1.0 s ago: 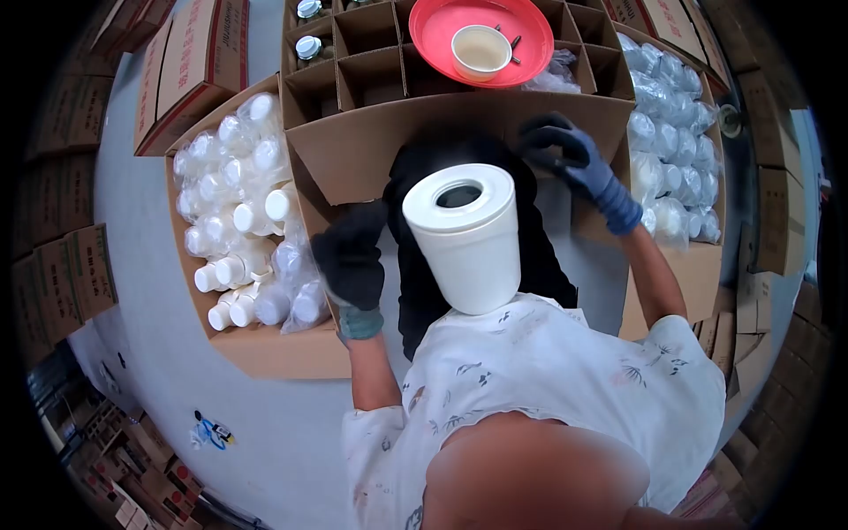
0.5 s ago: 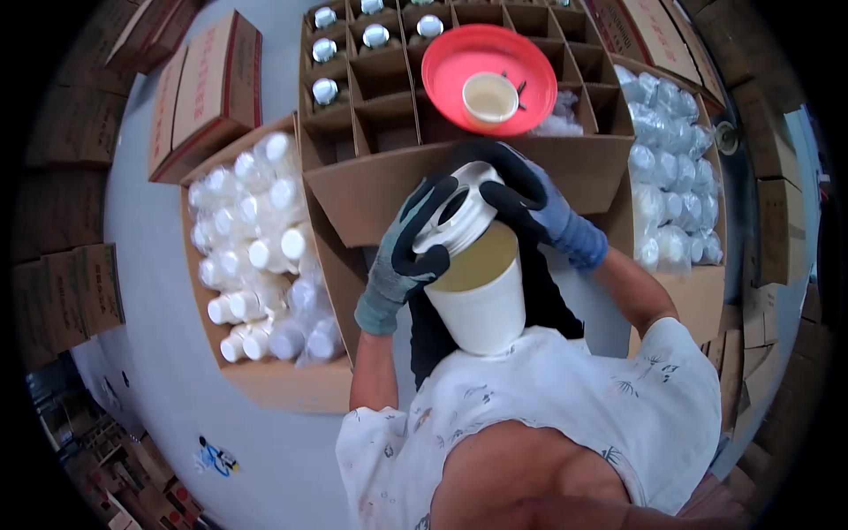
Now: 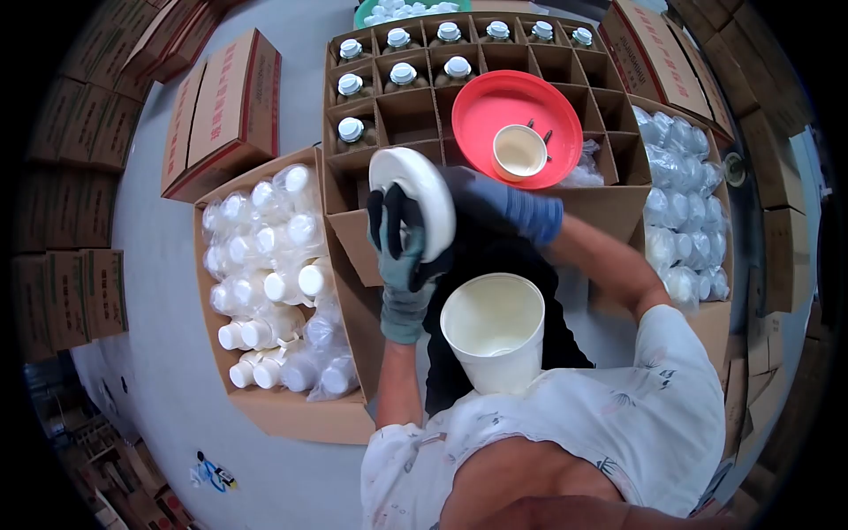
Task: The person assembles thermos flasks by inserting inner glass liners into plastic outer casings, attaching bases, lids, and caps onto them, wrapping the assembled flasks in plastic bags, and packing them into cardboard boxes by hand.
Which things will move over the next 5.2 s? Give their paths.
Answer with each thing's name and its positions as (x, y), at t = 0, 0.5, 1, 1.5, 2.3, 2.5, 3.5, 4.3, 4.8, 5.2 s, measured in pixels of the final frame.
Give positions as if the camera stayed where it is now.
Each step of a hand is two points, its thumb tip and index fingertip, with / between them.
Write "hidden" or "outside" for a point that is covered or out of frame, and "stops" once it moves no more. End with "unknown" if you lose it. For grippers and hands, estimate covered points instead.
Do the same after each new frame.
white plastic thermos casing: (496, 337) (496, 337) (496, 337) (496, 337) (443, 364) (434, 345) (500, 345) (500, 345) (511, 361) (523, 364)
white ring-shaped thermos base: (415, 203) (420, 155) (420, 155) (420, 155) (420, 155) (420, 155) (411, 159) (512, 325) (523, 336) (581, 347)
silver glass thermos liner: (352, 134) (344, 138) (342, 172) (460, 307) (463, 351) (462, 313) (500, 332) hidden hidden hidden
left hand: (440, 244)/(425, 208) (393, 250)/(385, 227) (298, 204)/(340, 171) (438, 300)/(420, 248) (444, 377)/(422, 344) (444, 367)/(422, 338) (415, 258)/(405, 228) (498, 354)/(511, 312) (486, 343)/(488, 306) (494, 344)/(501, 332)
right hand: (425, 231)/(405, 174) (351, 148)/(340, 126) (364, 181)/(328, 137) (556, 333)/(557, 285) (490, 418)/(458, 365) (476, 395)/(465, 330) (413, 166)/(380, 152) (517, 260)/(503, 246) (523, 321)/(503, 304) (586, 354)/(587, 330)

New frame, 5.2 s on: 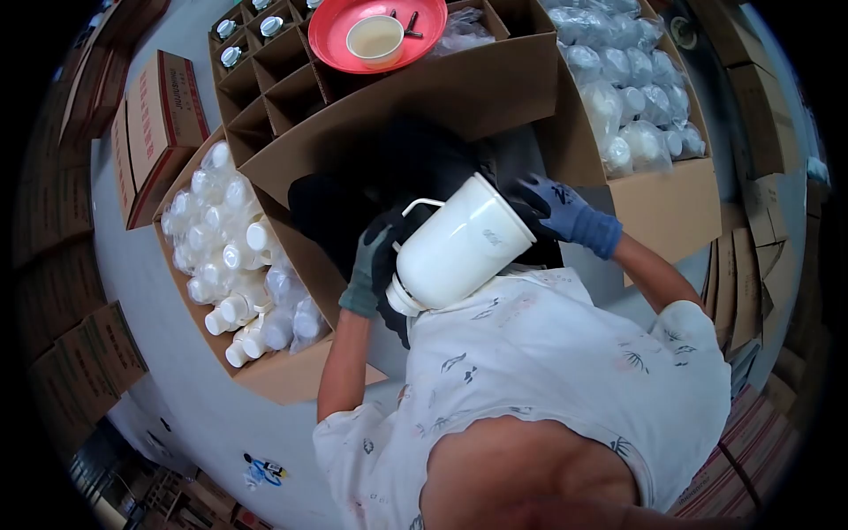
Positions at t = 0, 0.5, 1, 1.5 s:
white plastic thermos casing: (460, 246) (470, 202) (464, 169) (398, 171)
white ring-shaped thermos base: (507, 207) (532, 167) (549, 160) (434, 109)
left hand: (403, 226)/(412, 213) (426, 192)/(422, 171) (449, 194)/(464, 162) (323, 190)/(325, 166)
right hand: (520, 215)/(515, 189) (516, 142)/(494, 118) (502, 124)/(479, 107) (429, 81)/(415, 58)

